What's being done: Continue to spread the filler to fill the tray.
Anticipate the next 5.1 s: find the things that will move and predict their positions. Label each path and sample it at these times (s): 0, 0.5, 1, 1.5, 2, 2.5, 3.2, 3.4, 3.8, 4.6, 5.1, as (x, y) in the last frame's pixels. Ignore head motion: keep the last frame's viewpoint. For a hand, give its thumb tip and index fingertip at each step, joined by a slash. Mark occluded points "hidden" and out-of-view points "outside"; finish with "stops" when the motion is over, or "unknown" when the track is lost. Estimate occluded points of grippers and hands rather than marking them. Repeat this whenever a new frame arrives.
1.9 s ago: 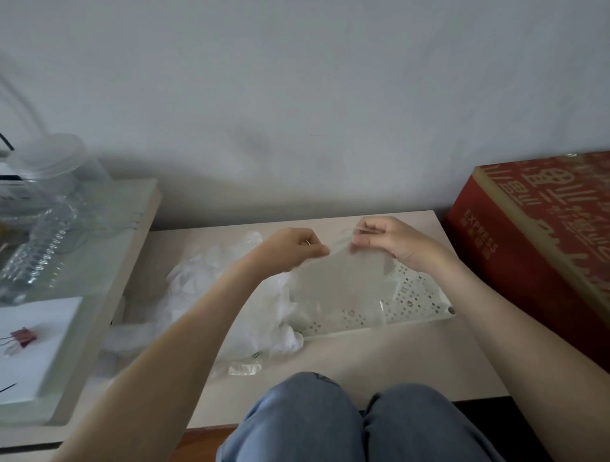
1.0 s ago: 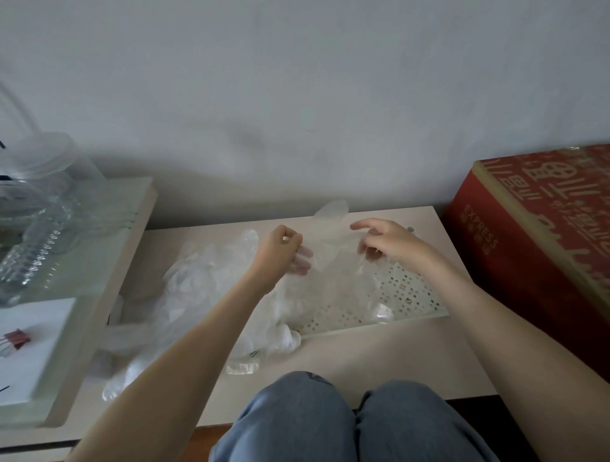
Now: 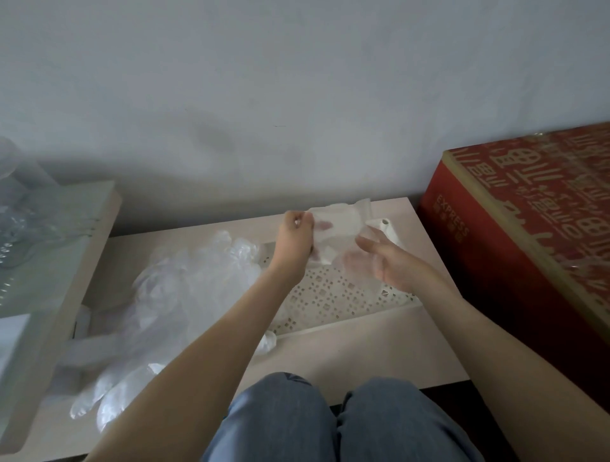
clear disposable plastic glove: (343, 240) (339, 270) (337, 274) (350, 271) (351, 273) (355, 271) (354, 272) (353, 271) (351, 274) (334, 276) (347, 268)
left hand: (307, 213)/(310, 220) (298, 251)/(300, 258) (305, 250)/(299, 237) (339, 280)/(334, 248) (339, 281)/(334, 248) (339, 281)/(334, 248) (335, 281)/(331, 248) (336, 281)/(331, 247) (334, 282)/(329, 246) (315, 267)/(316, 243) (240, 279)/(219, 274)
right hand: (353, 237)/(352, 229) (376, 267)/(370, 248) (376, 270)/(375, 260) (376, 263)/(372, 247) (376, 252)/(370, 243) (404, 225)/(404, 221) (403, 244)/(389, 228) (375, 263)/(377, 250) (376, 299)/(371, 266) (345, 288)/(339, 257) (279, 276)/(274, 248)

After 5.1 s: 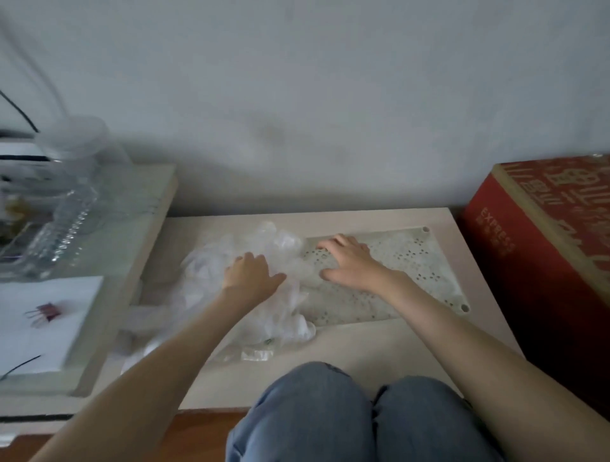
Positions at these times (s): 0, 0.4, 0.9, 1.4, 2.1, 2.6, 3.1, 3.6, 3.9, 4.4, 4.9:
clear disposable plastic glove: hidden hidden (263, 273) (229, 298) (221, 291) (262, 260) (348, 243) (356, 260) (374, 255) (369, 241) (377, 236)
left hand: (280, 269)/(259, 262) (258, 249)/(252, 258) (236, 244)/(239, 247) (199, 305)/(193, 296) (186, 254)/(181, 274) (247, 222)/(246, 237) (330, 230)/(319, 239) (318, 240)/(322, 247) (376, 217)/(363, 212) (376, 211)/(378, 217) (338, 217)/(346, 215)
right hand: (320, 270)/(315, 243) (282, 257)/(288, 234) (281, 253)/(286, 222) (230, 311)/(217, 278) (236, 256)/(240, 240) (269, 227)/(269, 231) (371, 227)/(374, 229) (405, 233)/(401, 236) (408, 221)/(399, 222) (394, 234)/(373, 213) (388, 239)/(370, 232)

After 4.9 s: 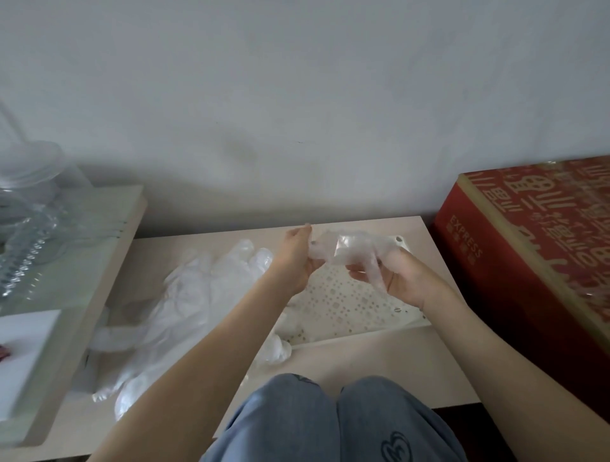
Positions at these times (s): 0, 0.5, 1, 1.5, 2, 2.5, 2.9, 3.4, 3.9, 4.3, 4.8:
clear disposable plastic glove: (351, 250) (349, 250) (347, 269) (350, 289) (347, 290) (343, 284) (346, 291) (350, 289) (347, 285) (353, 290) (352, 289)
left hand: (312, 232)/(320, 231) (327, 244)/(321, 228) (332, 261)/(336, 267) (337, 270)/(339, 267) (314, 272)/(313, 278) (301, 271)/(307, 276) (328, 259)/(333, 261) (311, 270)/(313, 276) (320, 275)/(322, 254) (336, 290)/(337, 263) (338, 290)/(334, 261)
right hand: (362, 252)/(344, 247) (372, 238)/(372, 240) (384, 219)/(380, 200) (353, 269)/(360, 267) (368, 263)/(369, 263) (368, 245)/(370, 249) (328, 270)/(328, 240) (364, 249)/(362, 260) (351, 263)/(350, 256) (352, 254)/(356, 258) (360, 262)/(359, 249)

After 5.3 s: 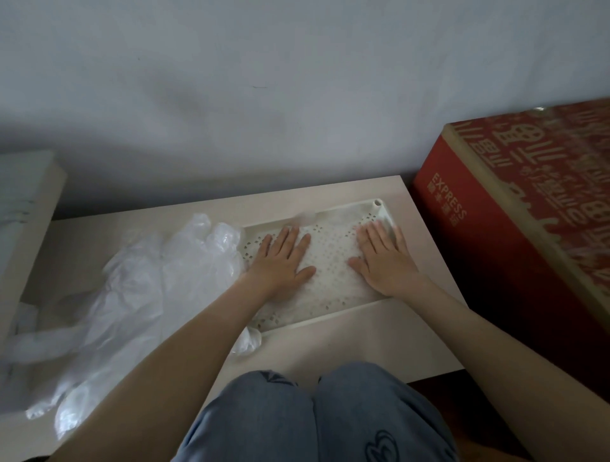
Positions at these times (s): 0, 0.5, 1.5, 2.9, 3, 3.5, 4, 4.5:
clear disposable plastic glove: (331, 265) (335, 265) (339, 255) hidden hidden hidden hidden hidden
clear disposable plastic glove: hidden hidden (215, 288) (277, 231) (303, 223) (308, 228) (321, 255) (324, 257)
left hand: (312, 264)/(306, 231) (322, 269)/(319, 235) (222, 282)/(194, 273) (161, 193)/(180, 205) (200, 187)/(206, 193) (302, 226)/(319, 225) (301, 241)/(308, 247) (290, 259)/(294, 265)
right hand: (351, 254)/(361, 224) (352, 282)/(350, 239) (242, 264)/(240, 241) (318, 191)/(315, 196) (339, 180)/(337, 186) (346, 184)/(332, 179) (336, 214)/(337, 225) (344, 229)/(353, 220)

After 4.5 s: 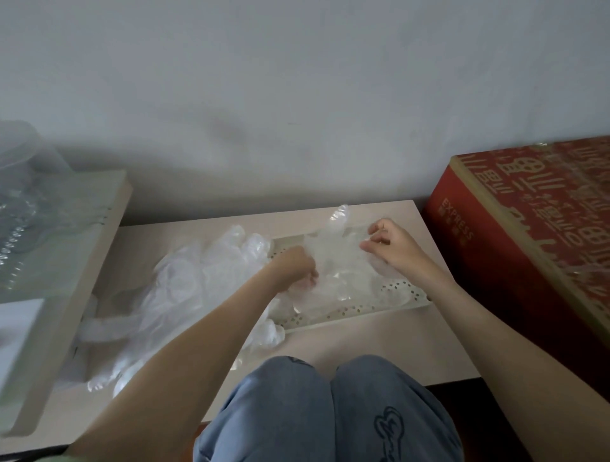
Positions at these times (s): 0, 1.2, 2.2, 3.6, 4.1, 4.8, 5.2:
clear disposable plastic glove: (341, 267) (347, 270) (349, 270) (321, 290) stops
clear disposable plastic glove: hidden hidden hidden (245, 291) (232, 280) (238, 265) (245, 264)
left hand: (312, 267)/(315, 272) (332, 277)/(328, 247) (339, 277)/(333, 245) (234, 284)/(234, 294) (233, 278)/(238, 277) (232, 260)/(220, 240) (257, 283)/(225, 243)
right hand: (360, 243)/(368, 235) (358, 241)/(354, 233) (354, 263)/(340, 259) (254, 292)/(257, 284) (262, 260)/(245, 265) (262, 239)/(248, 234) (274, 237)/(271, 246)

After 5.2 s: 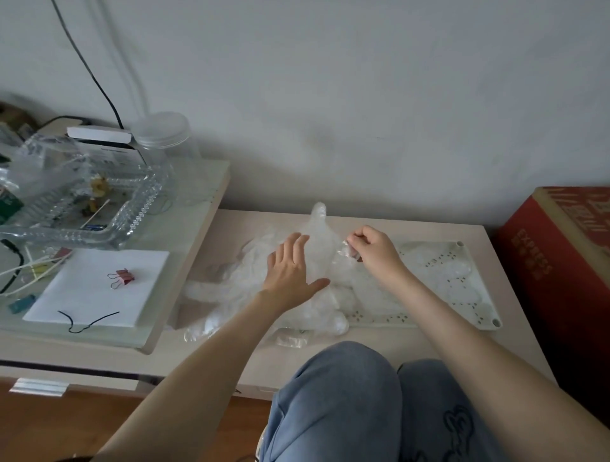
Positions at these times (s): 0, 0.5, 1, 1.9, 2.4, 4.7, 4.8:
clear disposable plastic glove: (322, 255) (300, 268) (300, 267) (324, 247) (349, 238) (401, 277) (403, 276)
left hand: (328, 275)/(304, 235) (270, 285)/(266, 280) (285, 263)/(279, 261) (304, 290)/(298, 263) (318, 257)/(323, 241) (339, 269)/(345, 253) (336, 270)/(342, 254)
right hand: (352, 236)/(348, 244) (304, 273)/(302, 259) (314, 277)/(311, 250) (345, 220)/(338, 230) (398, 202)/(379, 204) (452, 278)/(444, 274) (449, 266)/(438, 263)

